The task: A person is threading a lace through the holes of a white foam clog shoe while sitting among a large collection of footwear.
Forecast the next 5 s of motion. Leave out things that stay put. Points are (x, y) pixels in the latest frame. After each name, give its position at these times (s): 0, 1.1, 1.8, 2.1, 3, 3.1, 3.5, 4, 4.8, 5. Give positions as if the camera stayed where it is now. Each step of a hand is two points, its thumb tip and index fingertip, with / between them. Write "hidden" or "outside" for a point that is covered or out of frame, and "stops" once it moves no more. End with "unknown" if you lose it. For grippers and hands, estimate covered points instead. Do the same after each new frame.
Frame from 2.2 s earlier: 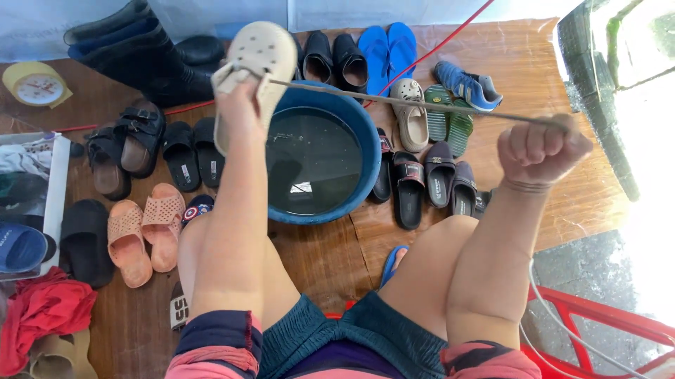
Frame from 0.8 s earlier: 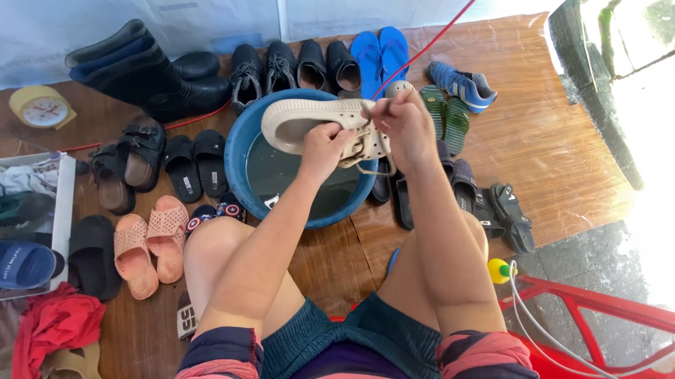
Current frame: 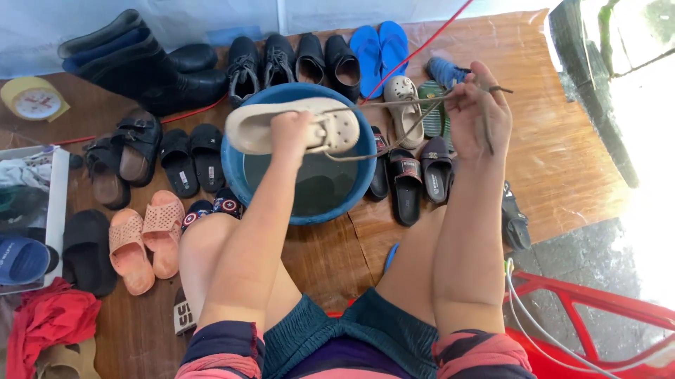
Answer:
white foam clog: (301, 122) (320, 129) (353, 129) (344, 125) (336, 119) (336, 119) (337, 113) (336, 115) (333, 116) (328, 117)
grey-brown shoelace: (406, 121) (430, 107) (353, 83) (332, 116) (366, 149) (369, 151) (358, 141) (356, 146) (347, 152) (347, 152)
left hand: (304, 115)/(310, 127) (306, 119)/(314, 125) (337, 138)/(339, 139) (345, 142)/(337, 160) (313, 131)/(318, 117) (323, 136)/(317, 119) (323, 141)/(312, 124) (337, 148)/(312, 130) (342, 149)/(315, 131) (334, 146)/(309, 127)
right hand: (468, 83)/(475, 66) (607, 88)/(599, 70) (429, 118)/(419, 104) (359, 136)/(367, 127) (390, 137)/(392, 120) (384, 144)/(381, 126) (369, 149)/(372, 147) (358, 154)/(361, 159) (352, 153)/(345, 140) (356, 150)/(344, 139)

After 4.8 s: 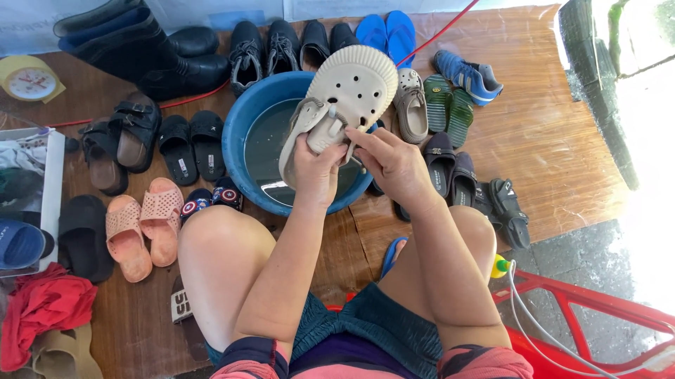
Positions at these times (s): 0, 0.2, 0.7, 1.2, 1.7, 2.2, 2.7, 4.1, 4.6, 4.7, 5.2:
white foam clog: (340, 107) (334, 108) (315, 118) (322, 115) (323, 113) (330, 112) (336, 108) (338, 124) stops
grey-brown shoelace: (353, 145) (353, 146) (315, 112) (316, 111) (315, 112) (367, 151) (365, 145) (338, 112) stops
left hand: (347, 142)/(320, 122) (340, 139)/(314, 118) (344, 143)/(324, 128) (344, 151)/(326, 130) (346, 152)/(327, 134) (330, 144)/(316, 121) (324, 140)/(313, 118) (336, 142)/(340, 148) (335, 140)/(339, 146) (334, 139)/(339, 148) (342, 142)/(345, 152)
right hand: (358, 146)/(352, 133) (362, 144)/(351, 132) (359, 147)/(358, 146) (363, 140)/(364, 144) (363, 143)/(367, 148) (404, 121)/(397, 115) (360, 155)/(368, 144) (376, 137)/(376, 136) stops

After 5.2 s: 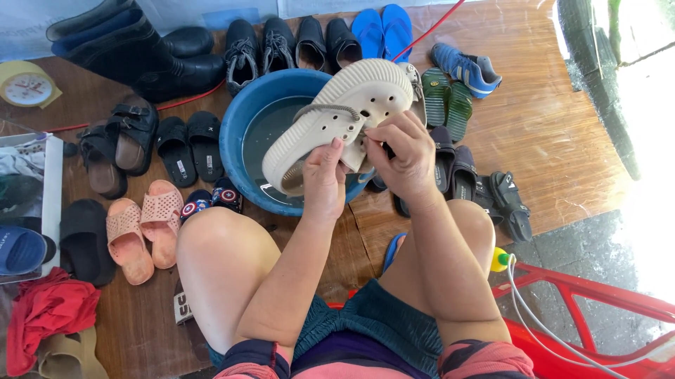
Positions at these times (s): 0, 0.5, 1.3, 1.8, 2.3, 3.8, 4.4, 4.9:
white foam clog: (336, 120) (348, 114) (354, 113) (356, 111) (348, 115) (363, 158) (344, 152) (356, 153)
grey-brown shoelace: (337, 108) (328, 117) (329, 124) (329, 125) (330, 120) (319, 131) (358, 136) (399, 127)
left hand: (339, 138)/(342, 149) (333, 138)/(338, 135) (340, 141)/(343, 135) (340, 141)/(345, 134) (343, 138)/(344, 141) (352, 147)/(360, 147) (387, 174)/(370, 153) (365, 159)/(362, 149)
right hand: (369, 134)/(370, 137) (354, 138)/(356, 138) (351, 142)/(354, 144) (365, 144)/(361, 148) (356, 137)/(367, 139) (354, 78)/(367, 43) (365, 127)/(359, 126) (488, 47)/(501, 17)

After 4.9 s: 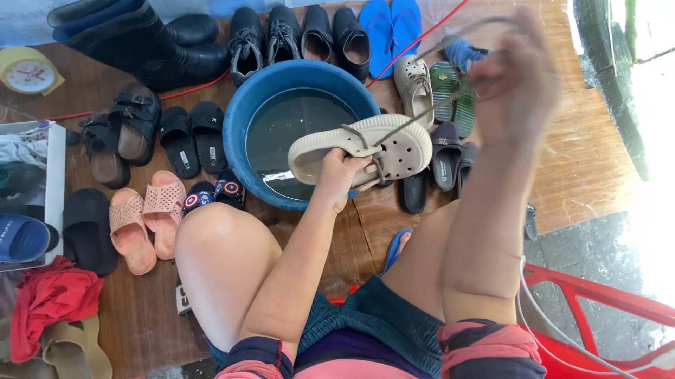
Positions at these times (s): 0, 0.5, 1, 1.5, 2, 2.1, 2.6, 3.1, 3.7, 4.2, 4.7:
white foam clog: (361, 149) (321, 140) (324, 131) (288, 116) (294, 114) (299, 116) (309, 127) stops
grey-brown shoelace: (406, 124) (429, 127) (355, 120) (390, 109) (356, 114) (356, 113) (342, 120) (338, 110) (324, 122) (320, 121) (319, 125)
left hand: (369, 156)/(367, 146) (339, 146)/(334, 140) (330, 136)/(323, 132) (298, 132)/(285, 126) (326, 143)/(310, 125) (330, 149)/(319, 127) (344, 161)/(335, 126) (337, 159)/(330, 128) (338, 151)/(327, 132) (332, 151)/(323, 132) (329, 153)/(319, 134)
right hand: (503, 42)/(517, 10) (587, 103)/(608, 92) (384, 153)/(394, 99) (414, 141)/(418, 132) (402, 96)/(394, 91) (389, 103)/(386, 84) (360, 135)/(373, 82) (337, 135)/(349, 122) (338, 136)/(344, 123) (339, 136)/(343, 125) (333, 142)/(338, 132)

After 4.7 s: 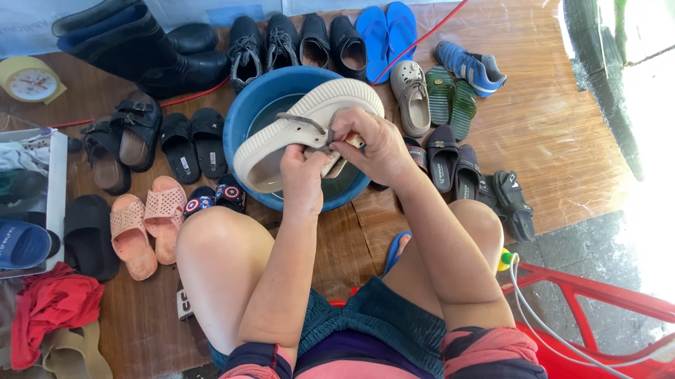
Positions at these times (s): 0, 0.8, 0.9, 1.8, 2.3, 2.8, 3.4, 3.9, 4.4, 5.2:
white foam clog: (308, 131) (316, 131) (315, 132) (324, 128) (319, 129) (316, 130) (309, 134) (308, 132) (312, 132) (315, 129)
left hand: (329, 154)/(318, 136) (322, 135)/(318, 134) (323, 132)/(320, 132) (325, 137)/(319, 136) (337, 135)/(331, 133) (341, 158)/(335, 136) (341, 153)/(334, 136) (337, 152)/(330, 136) (335, 155)/(327, 143) (335, 147)/(327, 137)
right hand: (333, 142)/(337, 132) (341, 155)/(336, 137) (340, 155)/(336, 139) (335, 148)/(342, 150) (348, 144)/(338, 135) (346, 145)/(349, 140) (351, 146)/(350, 141) (339, 139)/(337, 141) (348, 163)/(342, 147) (352, 153)/(348, 142)

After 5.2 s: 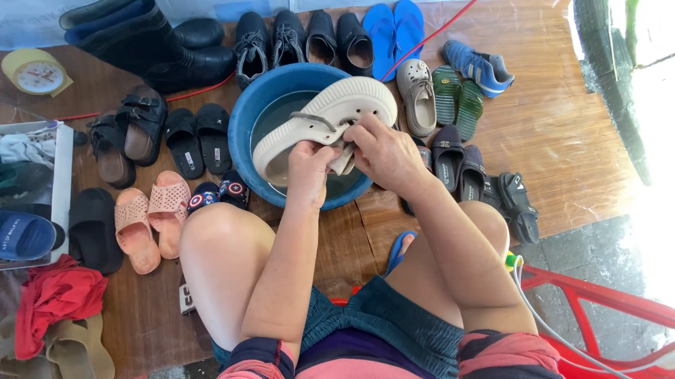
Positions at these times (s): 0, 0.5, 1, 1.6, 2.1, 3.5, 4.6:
white foam clog: (322, 126) (321, 130) (323, 129) (327, 131) (327, 133) (328, 140) (328, 147)
grey-brown shoelace: (323, 120) (335, 119) (335, 118) (331, 123) (331, 124) (327, 130) (326, 136)
left hand: (341, 145)/(333, 135) (357, 162)/(346, 132) (352, 161)/(341, 133) (345, 163)/(338, 139) (344, 155)/(339, 144) (342, 139)/(337, 133) (339, 137)/(345, 144)
right hand: (359, 152)/(355, 141) (362, 142)/(356, 138) (358, 141)/(357, 130) (366, 162)/(357, 149) (363, 165)/(358, 151) (359, 153)/(347, 140) (357, 172)/(353, 156)

